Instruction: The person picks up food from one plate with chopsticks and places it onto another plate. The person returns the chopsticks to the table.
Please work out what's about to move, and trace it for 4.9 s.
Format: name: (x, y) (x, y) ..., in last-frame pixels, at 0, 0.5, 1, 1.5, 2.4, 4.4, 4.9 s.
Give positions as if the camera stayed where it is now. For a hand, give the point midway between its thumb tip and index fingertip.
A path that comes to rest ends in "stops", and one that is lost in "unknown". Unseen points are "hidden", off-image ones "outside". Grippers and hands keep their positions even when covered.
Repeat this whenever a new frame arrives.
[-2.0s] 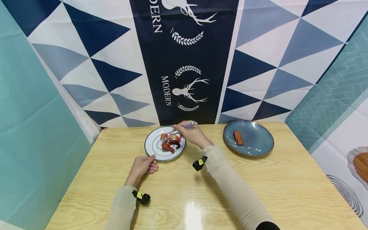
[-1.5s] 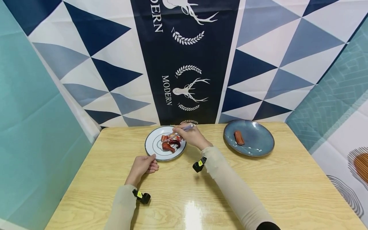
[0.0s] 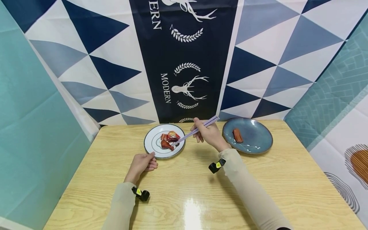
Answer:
purple chopsticks: (195, 131) (209, 135) (214, 141) (224, 142) (245, 142) (275, 137) (271, 137)
right hand: (199, 126) (212, 130) (216, 137) (226, 139) (248, 137) (276, 133) (272, 133)

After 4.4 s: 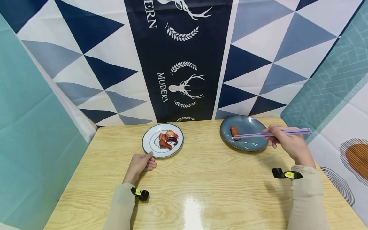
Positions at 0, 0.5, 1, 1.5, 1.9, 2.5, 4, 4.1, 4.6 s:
purple chopsticks: (271, 134) (268, 134) (267, 133) (264, 133) (261, 133) (255, 134) (254, 129) (254, 130) (260, 129)
right hand: (273, 130) (268, 130) (267, 129) (263, 130) (261, 130) (254, 135) (257, 124) (258, 125) (264, 123)

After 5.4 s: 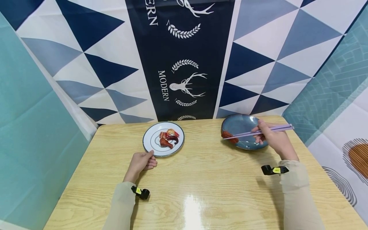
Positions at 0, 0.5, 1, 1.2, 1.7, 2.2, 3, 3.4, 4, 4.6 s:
purple chopsticks: (258, 133) (256, 135) (253, 135) (252, 135) (248, 136) (246, 135) (240, 135) (235, 135) (231, 135) (223, 135)
reddish-brown sausage piece: (230, 137) (227, 143) (224, 143) (222, 144) (221, 147) (218, 147) (214, 146) (212, 147) (207, 146) (201, 147)
right hand: (262, 127) (258, 130) (255, 131) (253, 131) (250, 132) (247, 131) (241, 130) (238, 131) (233, 131) (225, 132)

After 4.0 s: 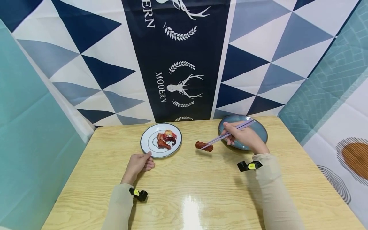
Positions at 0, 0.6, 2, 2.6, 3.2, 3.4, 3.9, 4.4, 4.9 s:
purple chopsticks: (228, 135) (220, 135) (205, 137) (200, 138) (195, 138) (192, 139) (188, 139) (183, 142) (183, 141)
reddish-brown sausage piece: (204, 146) (198, 147) (185, 151) (181, 152) (178, 150) (175, 149) (171, 148) (167, 149) (167, 147)
right hand: (229, 131) (222, 132) (206, 134) (201, 134) (198, 134) (196, 134) (189, 137) (184, 142) (184, 142)

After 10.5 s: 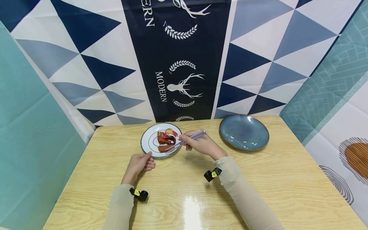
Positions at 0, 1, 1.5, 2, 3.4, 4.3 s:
purple chopsticks: (186, 142) (194, 140) (200, 142) (212, 141) (241, 138) (245, 139)
right hand: (186, 141) (196, 137) (201, 140) (212, 139) (241, 136) (245, 136)

